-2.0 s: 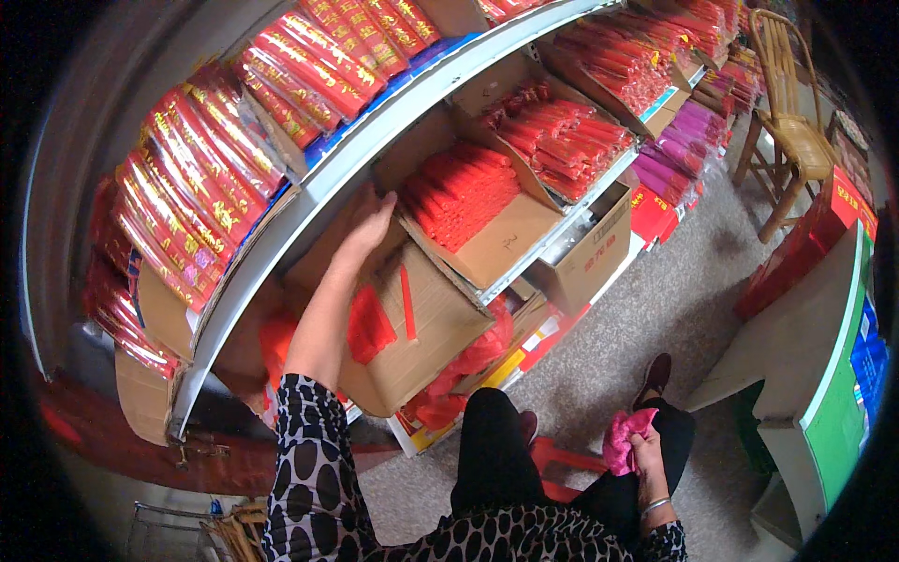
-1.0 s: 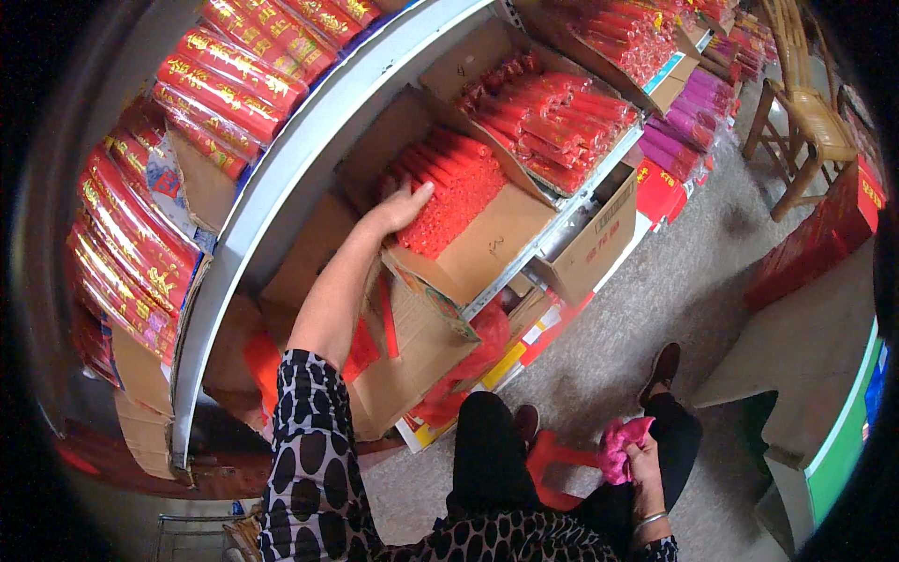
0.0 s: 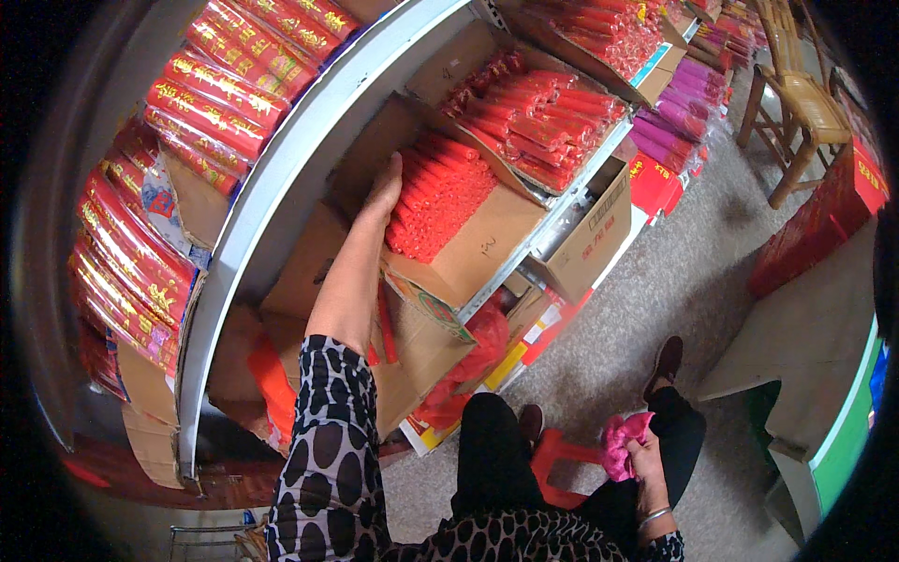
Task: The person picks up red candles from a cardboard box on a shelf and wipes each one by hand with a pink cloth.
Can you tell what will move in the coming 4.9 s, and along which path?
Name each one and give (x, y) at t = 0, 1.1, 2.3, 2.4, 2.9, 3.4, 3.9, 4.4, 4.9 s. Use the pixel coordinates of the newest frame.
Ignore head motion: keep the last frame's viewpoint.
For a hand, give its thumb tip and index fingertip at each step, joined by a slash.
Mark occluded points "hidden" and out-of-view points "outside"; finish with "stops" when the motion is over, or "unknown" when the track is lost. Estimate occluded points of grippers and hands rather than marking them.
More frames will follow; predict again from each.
pink cloth: (624, 443) (621, 441) (618, 440) (618, 441) (613, 443) (604, 449) stops
left hand: (396, 152)/(398, 158) (448, 148)/(426, 143) (393, 153)/(381, 160) (380, 155)/(374, 164) (421, 151)/(407, 145) (378, 157)/(384, 162) (420, 205)/(396, 200) (404, 189)/(406, 195) (424, 226)/(382, 192)
right hand: (627, 442)/(625, 434) (623, 443)/(621, 434) (621, 438)/(617, 432) (620, 440)/(617, 433) (616, 444)/(615, 433) (607, 448)/(605, 441) stops

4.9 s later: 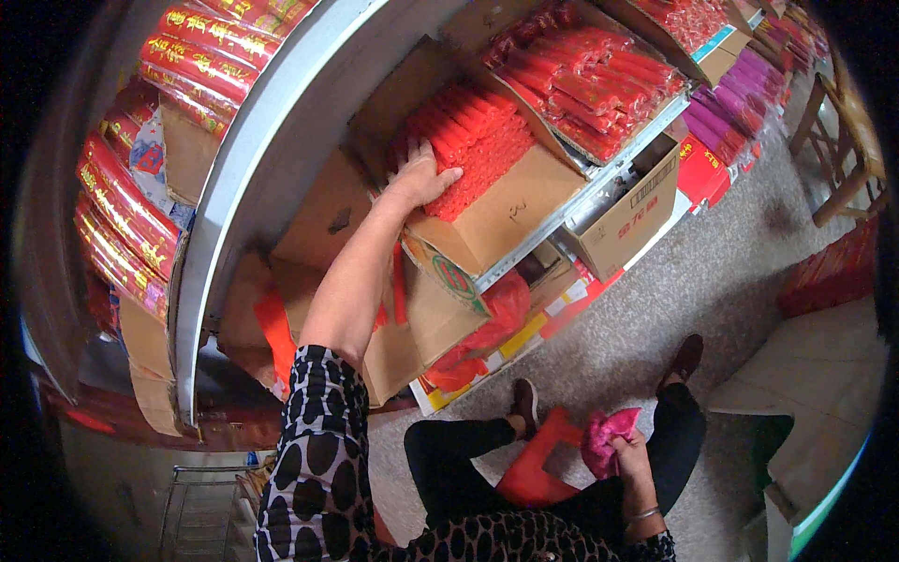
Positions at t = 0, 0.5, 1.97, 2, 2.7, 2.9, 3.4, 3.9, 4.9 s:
pink cloth: (608, 440) (607, 436) (619, 425) (618, 425) (641, 435) (636, 440) (474, 483) (514, 466) (471, 520)
red candle: (398, 282) (398, 282) (398, 282) (398, 282) (414, 258) (422, 307) (472, 449) (448, 507) (459, 487)
left hand: (462, 174)/(420, 134) (442, 117)/(425, 126) (505, 460)/(505, 444) (500, 459)/(501, 446) (431, 273)/(423, 269) (424, 313)/(431, 309) (470, 462)/(484, 450) (462, 524)/(472, 501) (459, 503)/(478, 488)
right hand: (610, 437)/(610, 429) (610, 435)/(609, 427) (617, 424)/(614, 417) (618, 419)/(615, 413) (643, 432)/(640, 420) (638, 434)/(634, 423) (487, 499)/(474, 479) (519, 457)/(516, 444) (473, 516)/(466, 508)

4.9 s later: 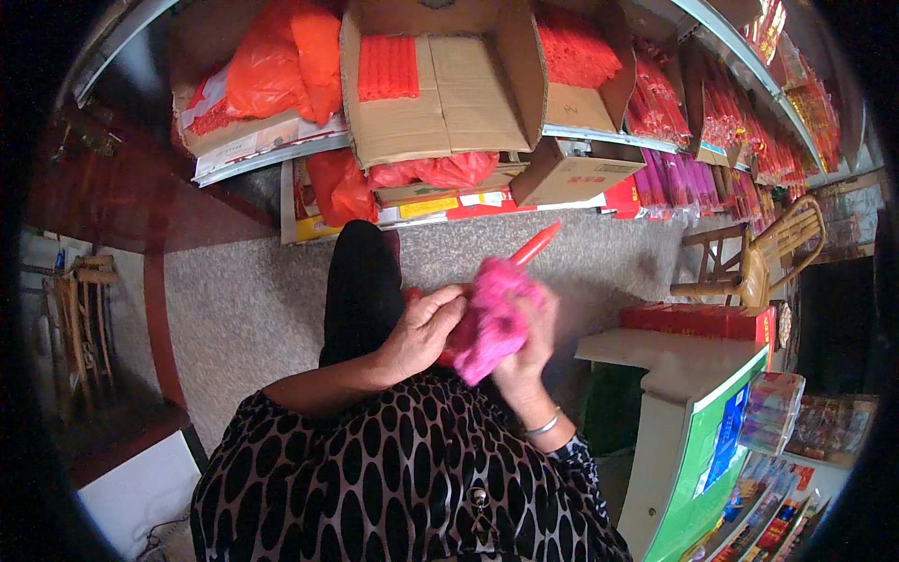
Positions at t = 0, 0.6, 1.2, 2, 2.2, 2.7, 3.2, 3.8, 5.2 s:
pink cloth: (492, 318) (506, 320) (535, 300) (558, 306) (472, 358) (463, 366) (534, 308) (501, 323) (500, 323)
red candle: (503, 270) (495, 283) (483, 295) (479, 289) (481, 288) (473, 273) (478, 255) (551, 16) hidden
left hand: (462, 302)/(478, 292) (464, 296)/(482, 291) (460, 304)/(474, 306) (459, 298)/(477, 301) (463, 284)/(480, 279) (459, 272)/(471, 272) (466, 260)/(483, 249) (568, 25)/(556, 16) (428, 30)/(411, 27)
right hand: (484, 318)/(509, 294) (501, 320)/(515, 293) (529, 296)/(544, 272) (561, 302)/(573, 283) (476, 369)/(481, 341) (466, 385)/(468, 350) (546, 294)/(546, 285) (508, 311)/(511, 304) (506, 310)/(507, 303)

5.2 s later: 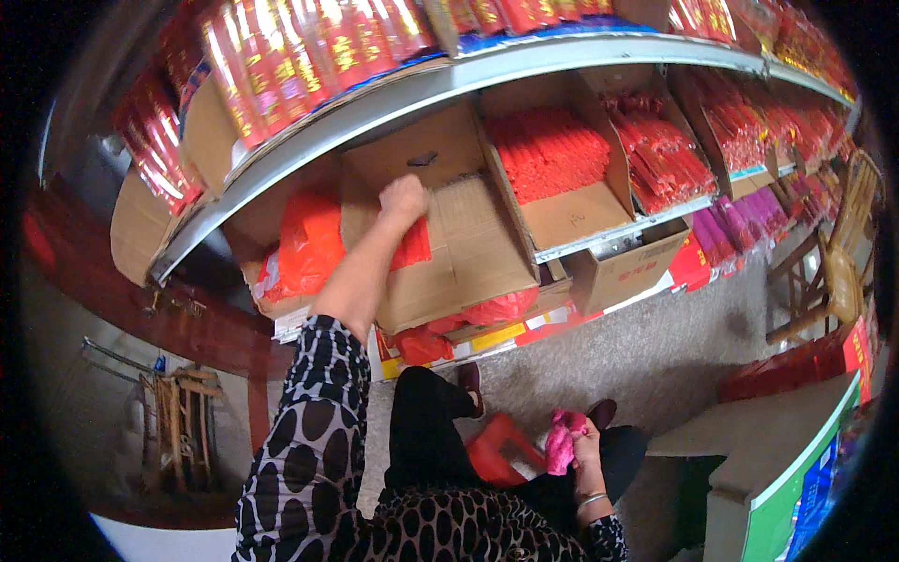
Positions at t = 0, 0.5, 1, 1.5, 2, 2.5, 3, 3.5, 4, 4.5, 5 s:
pink cloth: (563, 440) (570, 448) (571, 446) (572, 445) (540, 433) (534, 425) (505, 471) (564, 442) (598, 415) (609, 406) (454, 487)
red candle: hidden (426, 214) (426, 214) (416, 214) (511, 373) (523, 413) (523, 404) (507, 403) (518, 422) (517, 442) (489, 383)
left hand: (423, 189)/(412, 189) (440, 241)/(435, 231) (427, 245)/(419, 233) (410, 236)/(405, 223) (484, 395)/(498, 383) (488, 448)/(501, 427) (480, 423)/(490, 433) (476, 422)/(491, 425) (479, 437)/(499, 427) (484, 455)/(499, 458) (470, 405)/(480, 401)
right hand: (568, 427)/(570, 420) (572, 435)/(573, 427) (573, 436)/(571, 428) (573, 435)/(571, 429) (543, 430)/(549, 412) (532, 417)/(548, 395) (493, 468)/(505, 448) (552, 434)/(572, 415) (595, 409)/(616, 386) (613, 398)/(625, 377) (450, 504)/(445, 475)

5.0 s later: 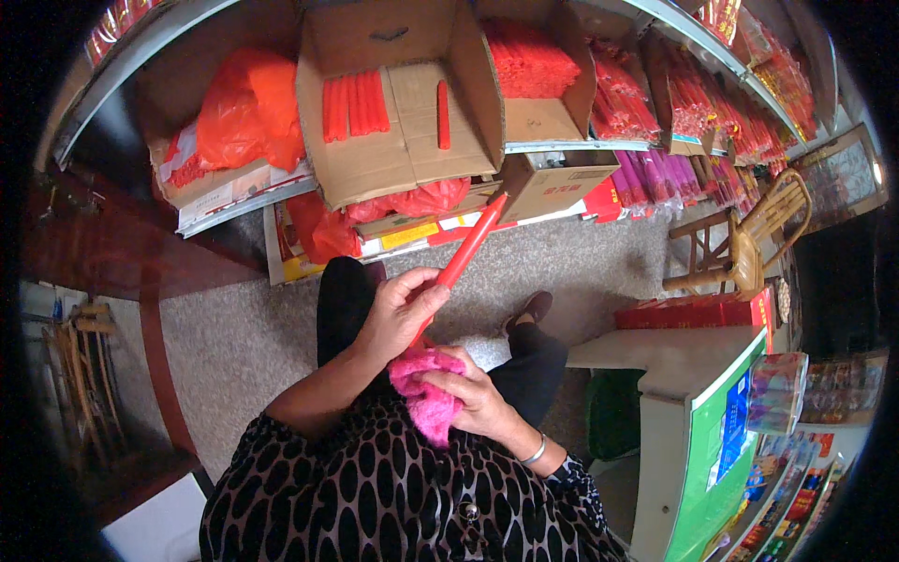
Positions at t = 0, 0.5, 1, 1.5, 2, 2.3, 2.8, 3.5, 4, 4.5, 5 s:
pink cloth: (427, 389) (458, 362) (434, 390) (496, 343) (539, 318) (460, 370) (455, 376) (477, 354) (484, 345) stops
red candle: (457, 267) (462, 285) (445, 277) (454, 295) (450, 311) (454, 316) (452, 312) (463, 114) (479, 33) (491, 32) hidden
left hand: (444, 288)/(449, 286) (442, 288)/(457, 276) (432, 276)/(448, 284) (445, 297)/(450, 302) (439, 304)/(452, 310) (447, 307)/(460, 298) (445, 304)/(458, 307) (469, 106)/(470, 88) (493, 32)/(482, 30) (509, 29)/(502, 17) (440, 138)/(425, 125)
right hand: (422, 411)/(418, 376) (452, 373)/(449, 342) (435, 409)/(425, 372) (491, 344)/(489, 327) (539, 306)/(540, 292) (458, 379)/(453, 349) (455, 387)/(450, 360) (477, 337)/(475, 329) (488, 326)/(487, 321) stops

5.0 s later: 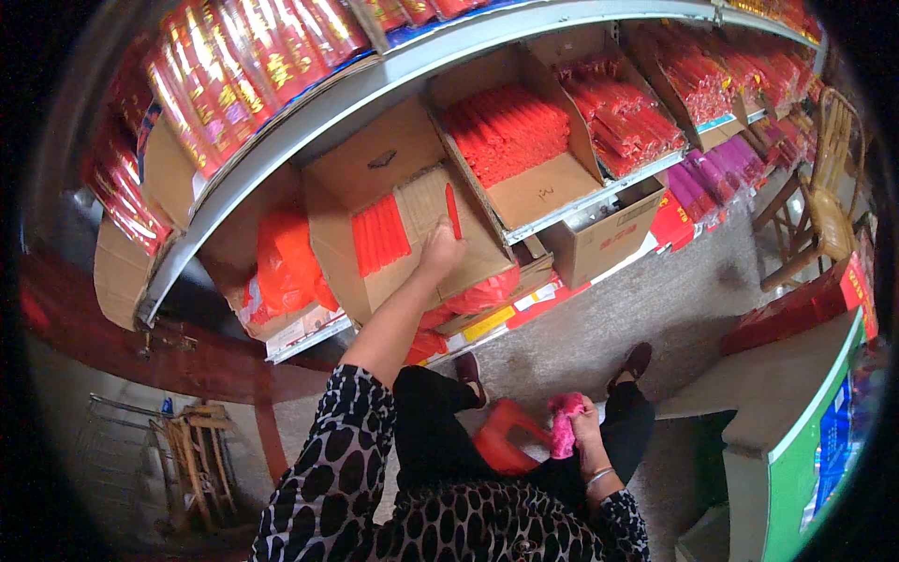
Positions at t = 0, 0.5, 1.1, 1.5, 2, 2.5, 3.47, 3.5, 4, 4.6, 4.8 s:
pink cloth: (565, 421) (545, 423) (559, 418) (587, 392) (548, 427) (501, 472) (508, 471) (496, 480) (526, 463) (507, 478) (525, 448)
red candle: (454, 212) (455, 343) (485, 417) (510, 421) (502, 423) (509, 419) (496, 421) (497, 421) (490, 423) (487, 426) (485, 434)
left hand: (465, 240)/(449, 230) (440, 382)/(452, 354) (450, 455)/(472, 434) (464, 445)/(485, 432) (470, 438)/(473, 449) (468, 432)/(487, 436) (468, 435)/(489, 440) (470, 435)/(491, 437) (469, 437)/(491, 432) (470, 427)/(491, 417) (469, 437)/(491, 423)
right hand: (565, 408)/(565, 399) (548, 409)/(547, 400) (557, 408)/(563, 392) (592, 386)/(597, 364) (547, 419)/(554, 402) (502, 474)/(502, 451) (519, 467)/(520, 443) (499, 483)/(496, 457) (524, 465)/(527, 446) (506, 483)/(508, 457) (523, 442)/(528, 424)

